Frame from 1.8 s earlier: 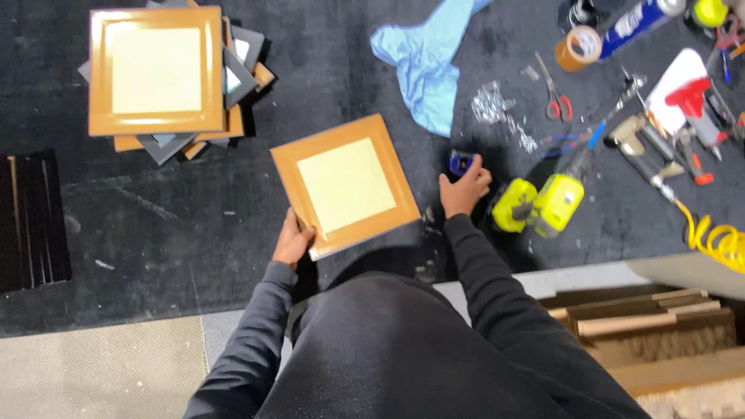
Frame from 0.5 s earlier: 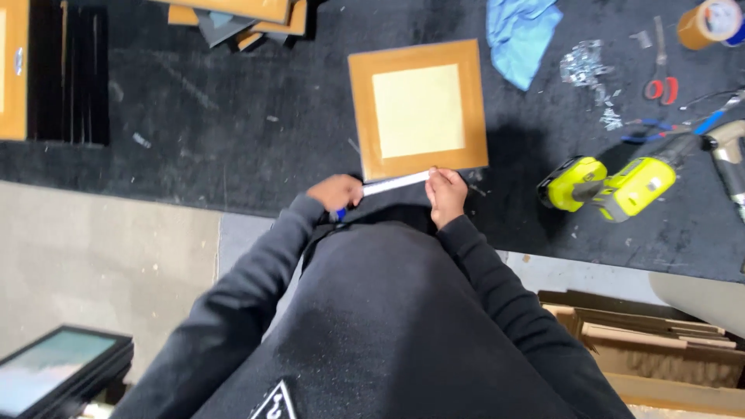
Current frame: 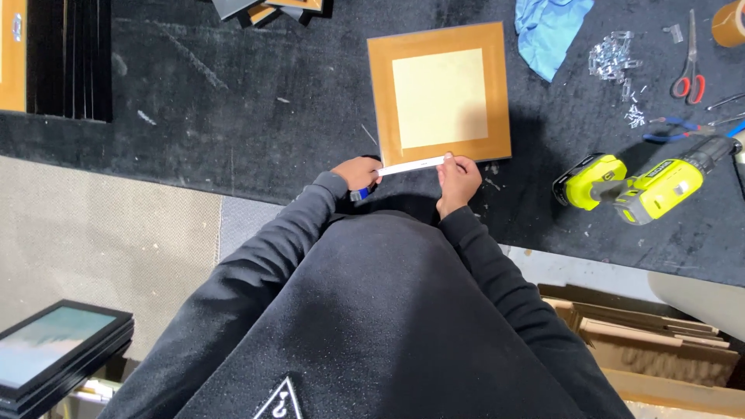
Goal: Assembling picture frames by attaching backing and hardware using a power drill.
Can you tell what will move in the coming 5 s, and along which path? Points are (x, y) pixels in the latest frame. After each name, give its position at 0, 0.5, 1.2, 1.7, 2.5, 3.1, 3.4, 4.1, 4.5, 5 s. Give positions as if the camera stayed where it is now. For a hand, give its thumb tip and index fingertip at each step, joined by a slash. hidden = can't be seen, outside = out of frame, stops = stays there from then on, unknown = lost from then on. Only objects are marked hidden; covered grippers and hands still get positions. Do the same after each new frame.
blue tape measure: (362, 191) (364, 190) (367, 219) (372, 229) (511, 191) hidden hidden (567, 111) stops
small metal hanger plate: hidden hidden hidden hidden hidden hidden hidden (589, 121) (563, 177) (474, 175)
left hand: (377, 173)/(378, 184) (379, 173)/(380, 184) (384, 199)/(384, 210) (389, 216)/(386, 227) (556, 161)/(538, 169) (622, 107)/(645, 78) (641, 85)/(638, 85) (612, 121)/(606, 118) (586, 164)/(581, 166) (488, 162)/(495, 161)
right hand: (446, 153)/(451, 157) (446, 155)/(449, 157) (450, 183)/(452, 184) (455, 209)/(446, 209) (615, 247)/(609, 239) (629, 199)/(638, 206) (628, 200)/(637, 206) (630, 202)/(633, 209) (578, 241)/(570, 245) (486, 172)/(485, 164)

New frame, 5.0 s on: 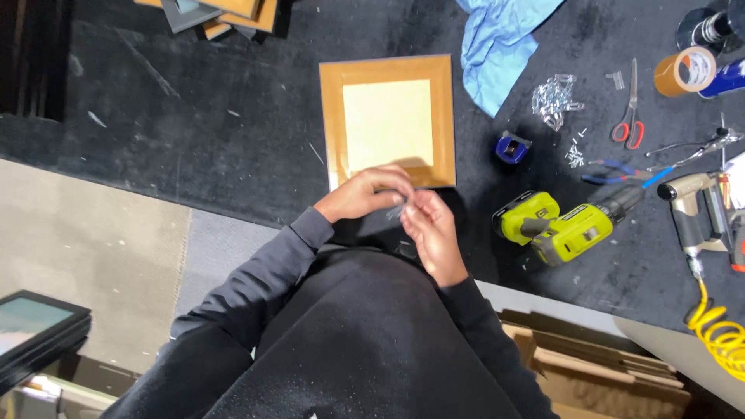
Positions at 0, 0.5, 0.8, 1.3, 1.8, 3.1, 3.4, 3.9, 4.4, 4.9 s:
lime green cordless drill: (568, 232) (568, 232) (568, 232) (568, 232) (568, 232) (568, 232) (568, 232) (568, 232) (563, 232) (539, 242)
small metal hanger plate: (398, 208) (395, 186) (382, 182) (373, 182) stops
left hand: (403, 200)/(410, 199) (358, 199)/(374, 174) (338, 186)/(356, 176) (333, 181)/(349, 172) (365, 185)/(363, 174) (361, 185)/(363, 171) (334, 200)/(329, 206) (369, 228)/(356, 237) (567, 147)/(573, 149) (580, 160)/(585, 153)
right hand: (410, 207)/(411, 199) (401, 185)/(404, 177) (384, 185)/(387, 177) (373, 186)/(377, 176) (376, 183)/(376, 173) (384, 194)/(389, 178) (412, 236)/(412, 228) (496, 261)/(514, 261) (525, 215)/(537, 213) (516, 218)/(526, 214)

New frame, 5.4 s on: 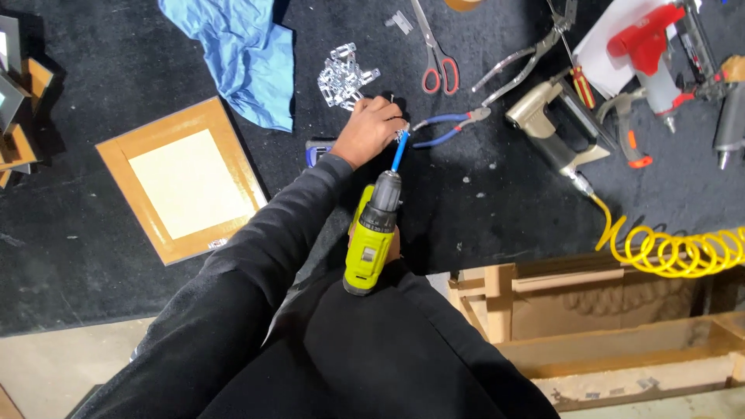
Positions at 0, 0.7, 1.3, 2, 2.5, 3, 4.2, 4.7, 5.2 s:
lime green cordless drill: (371, 242) (367, 239) (370, 237) (367, 238) (367, 240) (369, 241) (287, 316) (238, 344) (228, 339)
left hand: (401, 132)/(397, 129) (403, 124)/(402, 129) (407, 138)/(408, 127) (406, 127)/(406, 130) (399, 135)/(401, 139) (396, 138)/(401, 140) (178, 174)/(177, 175) (149, 282)/(147, 274) (145, 281)/(137, 277)
right hand: (385, 220)/(392, 212) (360, 224)/(367, 218) (355, 218)/(360, 220) (353, 221)/(361, 226) (354, 221)/(362, 228) (359, 218)/(365, 227) (322, 257)/(332, 257) (286, 319)/(288, 308) (281, 319)/(282, 306)

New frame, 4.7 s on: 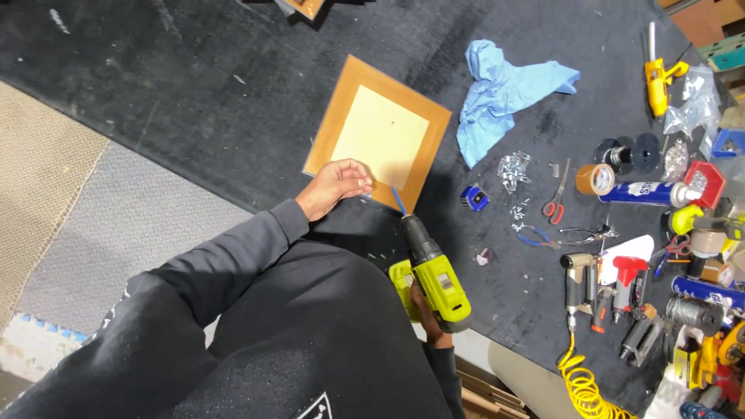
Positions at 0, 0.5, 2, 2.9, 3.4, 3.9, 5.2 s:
lime green cordless drill: (435, 282) (424, 273) (419, 272) (438, 276) (429, 234) (407, 214) (403, 209)
small silver screw: hidden (366, 183) (364, 186) (362, 201) (372, 186) hidden hidden
left hand: (368, 182)/(368, 175) (362, 178)/(363, 171) (360, 187)/(373, 171) (361, 202)/(369, 189) (366, 187)/(385, 187) (357, 191)/(378, 196) (357, 187)/(375, 162)
right hand: (403, 288)/(412, 281) (397, 286)/(406, 276) (397, 282)/(406, 269) (407, 294)/(420, 292) (416, 252)/(419, 264) (399, 226)/(412, 226) (399, 231)/(407, 206)

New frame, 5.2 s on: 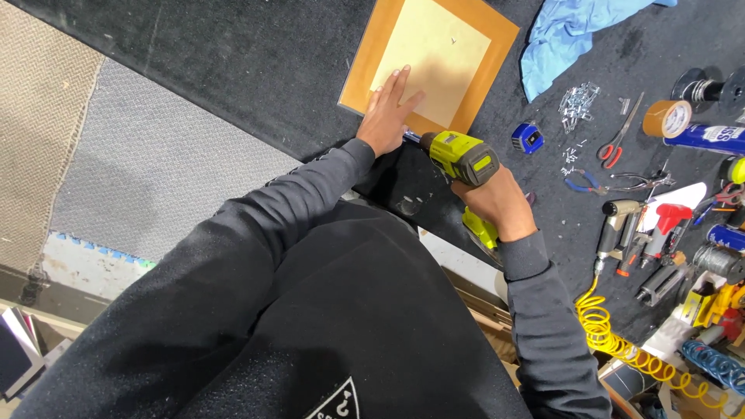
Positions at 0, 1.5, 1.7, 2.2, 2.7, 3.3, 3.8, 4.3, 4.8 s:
lime green cordless drill: (462, 159) (459, 157) (466, 168) (460, 196) (451, 200) (487, 234) (495, 248) (495, 237) (479, 221)
small silver screw: (453, 41) (453, 41) (453, 41) (453, 41) (453, 41) (453, 41) (447, 63) (440, 88) (433, 116)
left hand: (399, 123)/(423, 95) (397, 122)/(424, 102) (399, 130)/(410, 114) (400, 132)/(398, 122) (400, 131)/(399, 121) (400, 130)/(402, 123) (450, 53)/(464, 40) (463, 55)/(467, 59) (435, 113)/(438, 106)
right hand: (456, 185)/(465, 155) (459, 183)/(463, 158) (464, 191)/(473, 170) (457, 208)/(462, 194) (452, 211)/(457, 199) (471, 246)/(479, 228) (474, 250)/(498, 233) (474, 234)/(491, 226) (452, 228)/(452, 232)

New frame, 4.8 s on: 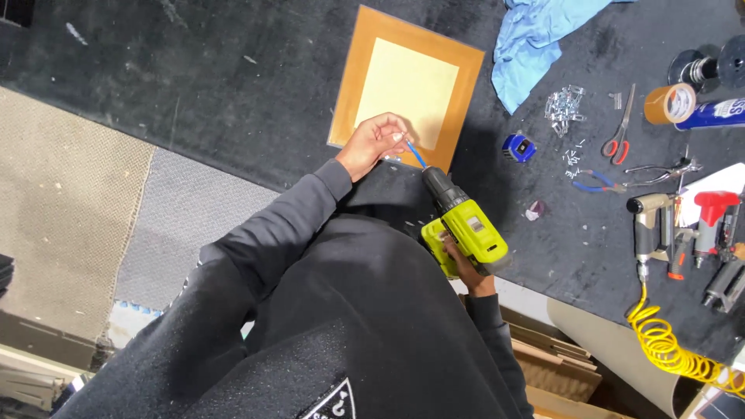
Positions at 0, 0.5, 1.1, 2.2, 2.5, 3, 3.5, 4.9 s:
lime green cordless drill: (469, 229) (465, 244) (451, 192) (416, 165) (408, 163) stops
small silver screw: (406, 140) (390, 157) (382, 162) hidden hidden hidden hidden hidden
left hand: (405, 136)/(406, 130) (389, 158)/(392, 152) (384, 149)/(397, 149) (375, 148)/(391, 149) (355, 133)/(367, 126) (332, 136)/(332, 120) stops
right hand: (443, 240)/(445, 244) (439, 254)/(437, 263) (439, 208)/(447, 200) (415, 185)/(426, 174) (410, 185)/(417, 174) (416, 187)/(418, 166) (416, 187)/(423, 168) (415, 189)/(426, 173)

